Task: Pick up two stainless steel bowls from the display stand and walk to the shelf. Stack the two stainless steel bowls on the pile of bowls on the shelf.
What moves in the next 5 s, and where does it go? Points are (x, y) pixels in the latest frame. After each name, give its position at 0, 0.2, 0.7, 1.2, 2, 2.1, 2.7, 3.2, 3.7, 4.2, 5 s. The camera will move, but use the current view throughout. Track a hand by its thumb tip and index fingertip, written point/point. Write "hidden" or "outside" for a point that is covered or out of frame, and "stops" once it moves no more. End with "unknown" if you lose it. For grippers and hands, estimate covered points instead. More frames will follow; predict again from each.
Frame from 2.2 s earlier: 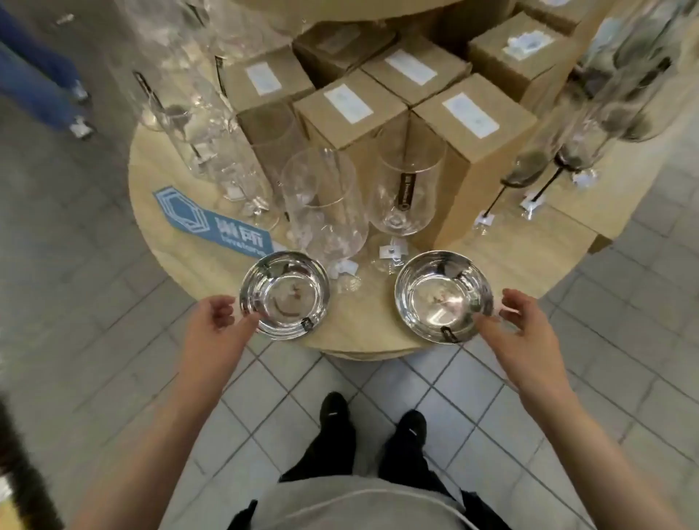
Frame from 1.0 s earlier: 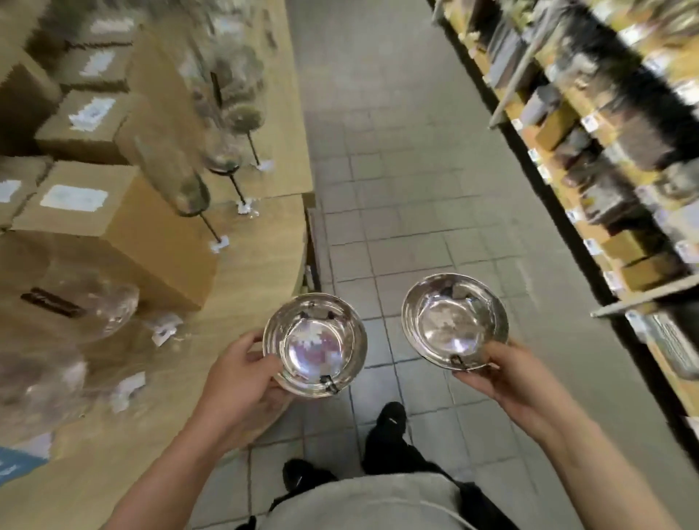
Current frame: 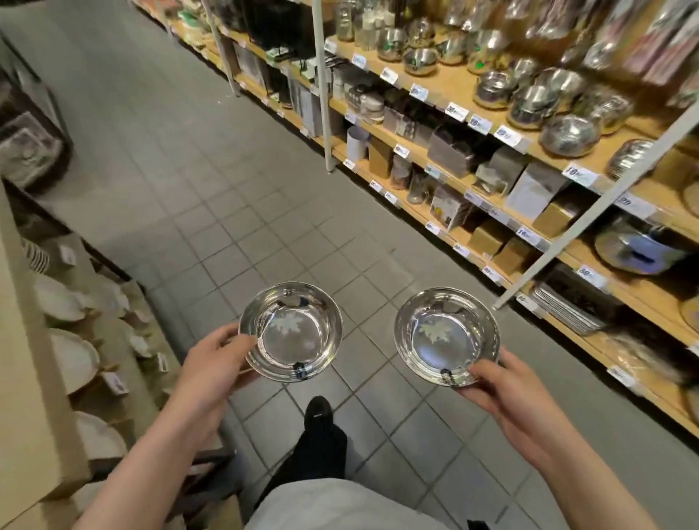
shiny steel bowl: (291, 331) (287, 257) (327, 152) (365, 77) (432, 58) (439, 68) (450, 65) hidden hidden hidden hidden
shiny steel bowl: (447, 337) (421, 259) (417, 167) (435, 91) (475, 56) (476, 55) (467, 66) (460, 66) (459, 73) stops
left hand: (254, 338)/(261, 329) (258, 260)/(263, 255) (304, 154)/(315, 147) (347, 73)/(354, 71) (420, 57)/(428, 60) (428, 63)/(433, 69) (444, 70)/(447, 71) (446, 56)/(451, 57) (442, 66)/(451, 65) (443, 73)/(447, 69) (446, 62)/(438, 61)
right hand: (463, 370)/(453, 348) (431, 289)/(427, 274) (423, 186)/(421, 178) (439, 102)/(440, 100) (468, 66)/(468, 65) (470, 65)/(470, 62) (464, 71)/(469, 69) (462, 74)/(467, 74) (465, 73)/(469, 81) (466, 80)/(460, 85) (467, 73)/(461, 81)

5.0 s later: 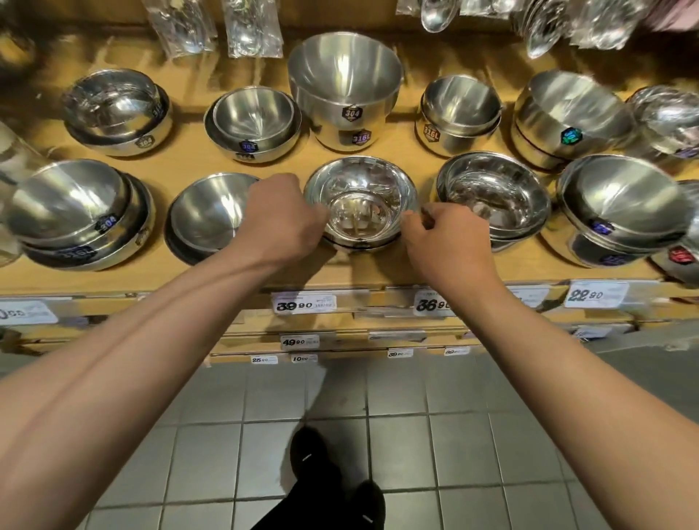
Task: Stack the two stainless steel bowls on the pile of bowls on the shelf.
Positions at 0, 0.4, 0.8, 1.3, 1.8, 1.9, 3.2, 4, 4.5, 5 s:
shiny steel bowl: (666, 118) (666, 118) (666, 118) (666, 118) (666, 118) (666, 118) (666, 118) (686, 126) (678, 145) outside
left hand: (317, 197)/(296, 212) (325, 265)/(333, 259) (385, 269)/(396, 260) (490, 184)/(500, 183) (672, 170)/(675, 170) (683, 173)/(685, 170) outside (665, 141)/(668, 140) (657, 151)/(663, 150) outside
right hand: (409, 208)/(420, 243) (558, 296)/(542, 308) (657, 316)/(626, 301) outside outside outside outside outside outside outside

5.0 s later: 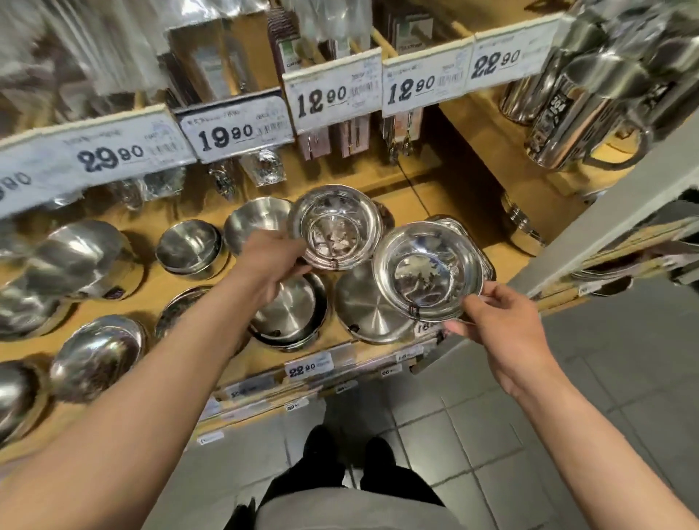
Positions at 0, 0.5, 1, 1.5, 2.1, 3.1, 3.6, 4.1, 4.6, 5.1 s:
shiny steel bowl: (428, 271) (300, 297) (93, 384) (76, 358) (83, 360) (86, 387) hidden hidden hidden hidden
shiny steel bowl: (334, 226) (170, 325) outside outside (23, 350) (61, 350) (76, 356) (85, 353) stops
left hand: (310, 247)/(307, 245) (151, 363)/(148, 362) outside outside outside (41, 376)/(44, 372) (50, 381)/(44, 378) (58, 381)/(62, 374) (59, 377)/(57, 368) outside
right hand: (459, 301)/(460, 288) (342, 315)/(335, 304) (150, 392)/(138, 397) (119, 363)/(113, 367) (118, 355)/(115, 368) (92, 338)/(97, 354) (112, 343)/(124, 354) (117, 342)/(131, 351) (122, 343)/(133, 350) (53, 382)/(54, 372)

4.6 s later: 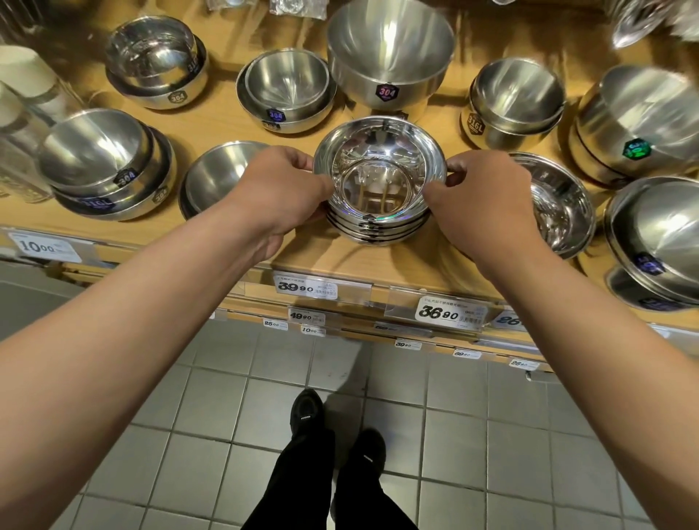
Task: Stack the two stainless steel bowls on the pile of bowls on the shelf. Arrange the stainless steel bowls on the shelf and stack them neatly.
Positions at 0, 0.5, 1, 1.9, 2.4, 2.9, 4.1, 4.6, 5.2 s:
nested brushed steel bowls: (100, 160) (100, 160) (100, 160) (100, 160) (100, 160) (100, 159) outside outside outside
shiny steel bowl: hidden hidden hidden hidden hidden hidden (52, 142) (75, 149) (129, 71)
left hand: (334, 189)/(331, 177) (244, 180)/(253, 167) (15, 247)/(25, 222) outside outside (73, 169)/(72, 165) outside outside outside
right hand: (435, 182)/(443, 199) (461, 180)/(438, 166) (574, 225)/(518, 217) (374, 245)/(350, 229) (296, 210)/(268, 225) (277, 270)/(257, 252) (165, 222)/(167, 212) (131, 206)/(150, 205) (211, 155)/(237, 140)

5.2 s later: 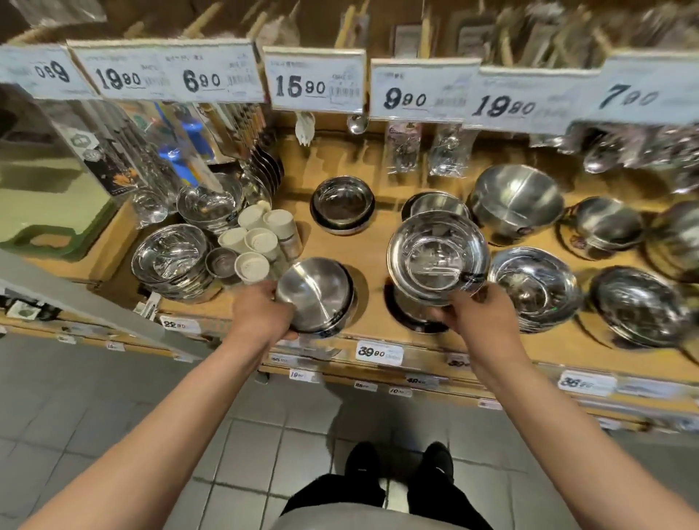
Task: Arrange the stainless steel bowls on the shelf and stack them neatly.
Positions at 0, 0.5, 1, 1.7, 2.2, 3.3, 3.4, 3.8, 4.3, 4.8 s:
nested brushed steel bowls: (315, 295) (337, 283) stops
shiny steel bowl: (437, 257) (514, 299) (525, 302) (543, 314) (443, 289) (429, 291) (428, 292) (436, 300) (440, 305) (461, 291)
small nested brushed steel bowls: (415, 308) (415, 308) (415, 308) (431, 281) (333, 264) stops
shiny steel bowl: hidden hidden hidden (422, 306) (422, 306) (426, 302) (425, 302) (431, 309) (436, 312) (454, 300)
left hand: (287, 313)/(297, 291) (315, 293)/(315, 287) (380, 275)/(374, 262) (409, 275)/(399, 266) (313, 274)/(309, 262) (412, 306)/(406, 312) (409, 308)/(409, 307) (393, 299)/(400, 318) (406, 309)/(404, 301) (422, 299)/(416, 281)
right hand: (448, 288)/(453, 274) (516, 337)/(520, 325) (526, 341)/(530, 330) (548, 355)/(552, 343) (449, 319)/(451, 309) (463, 307)/(455, 308) (454, 314)/(455, 313) (459, 316)/(457, 316) (459, 325)/(459, 323) (486, 320)/(485, 313)

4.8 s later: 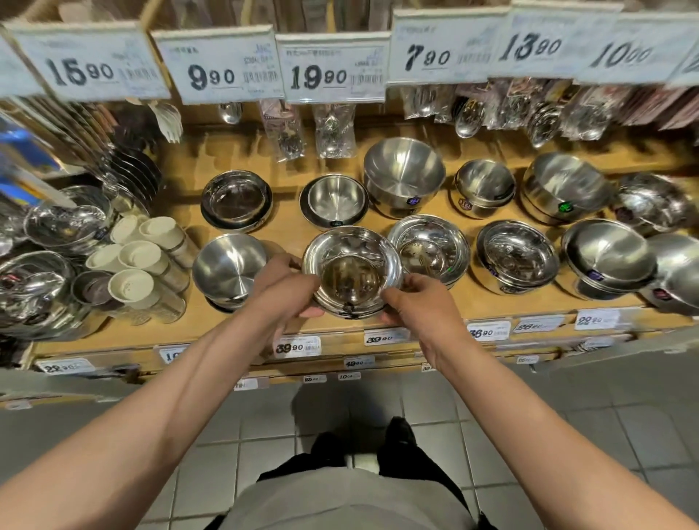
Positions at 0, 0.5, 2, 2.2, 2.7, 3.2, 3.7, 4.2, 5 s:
shiny steel bowl: (352, 270) (422, 228) (432, 242) stops
shiny steel bowl: (352, 280) (420, 240) hidden hidden hidden hidden hidden hidden hidden
wide brushed steel bowl: (672, 273) (672, 273) (672, 273) (672, 273) (672, 273) (672, 273) (672, 273) (655, 276) (659, 255)
left hand: (319, 285)/(310, 268) (384, 232)/(378, 232) (391, 246)/(390, 251) (392, 250)/(390, 255) (413, 246)/(409, 248) (476, 264)/(483, 255) (536, 272)/(553, 270) (579, 273)/(587, 266) (613, 279)/(580, 270)
right hand: (382, 293)/(380, 287) (447, 248)/(444, 248) (463, 248)/(475, 265) (463, 250)/(479, 264) (522, 255)/(514, 257) (604, 298)/(592, 290) (664, 288)/(646, 284) outside outside

